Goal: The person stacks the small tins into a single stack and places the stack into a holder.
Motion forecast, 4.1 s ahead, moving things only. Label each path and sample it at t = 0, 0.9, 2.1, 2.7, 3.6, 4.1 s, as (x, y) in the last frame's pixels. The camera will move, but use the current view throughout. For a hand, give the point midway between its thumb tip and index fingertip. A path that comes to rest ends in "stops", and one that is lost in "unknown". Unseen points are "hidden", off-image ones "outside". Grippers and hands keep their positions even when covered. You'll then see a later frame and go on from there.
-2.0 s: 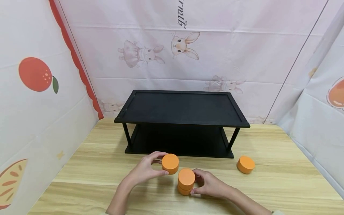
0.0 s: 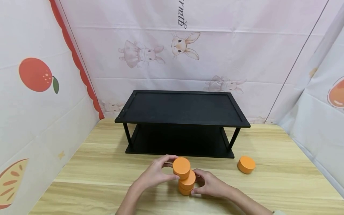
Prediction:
round orange tin: (182, 168) (185, 169) (187, 172) stops
left hand: (177, 167) (181, 168) (183, 170) (184, 169) (181, 176) (180, 181)

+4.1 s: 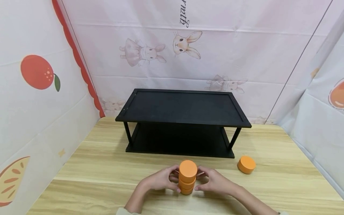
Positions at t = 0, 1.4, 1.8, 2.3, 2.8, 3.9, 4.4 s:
right hand: (189, 180) (224, 153) (235, 150) (244, 151) (246, 157) (245, 164) (246, 164)

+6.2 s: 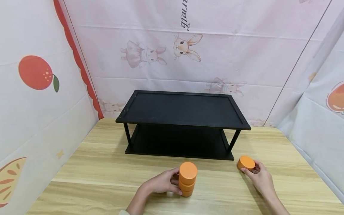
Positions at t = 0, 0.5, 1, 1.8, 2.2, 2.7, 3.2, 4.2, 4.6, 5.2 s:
round orange tin: (246, 164) (244, 164) (243, 162) (240, 161) (239, 160) (237, 160) (235, 159) (231, 159) (230, 159) (228, 158)
right hand: (245, 164) (243, 163) (241, 161) (238, 161) (237, 160) (235, 159) (234, 158) (229, 158) (228, 158) (226, 158)

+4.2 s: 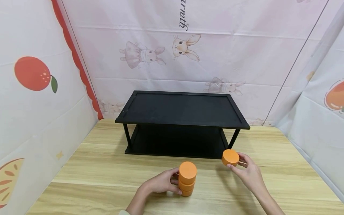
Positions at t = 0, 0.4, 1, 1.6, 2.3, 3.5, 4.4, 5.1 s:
round orange tin: (231, 158) (229, 158) (228, 158) (224, 157) (220, 157) (216, 158) (212, 158) (205, 157)
right hand: (229, 157) (228, 157) (225, 157) (223, 157) (219, 157) (214, 158) (210, 158) (204, 158)

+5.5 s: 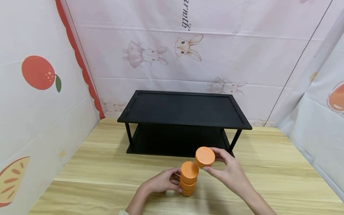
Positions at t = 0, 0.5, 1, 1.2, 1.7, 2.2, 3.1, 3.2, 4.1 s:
round orange tin: (205, 158) (202, 159) (199, 160) (197, 161) (195, 162) (192, 163) (191, 165) (191, 165) hidden
right hand: (203, 158) (200, 159) (197, 160) (196, 161) (193, 162) (191, 163) stops

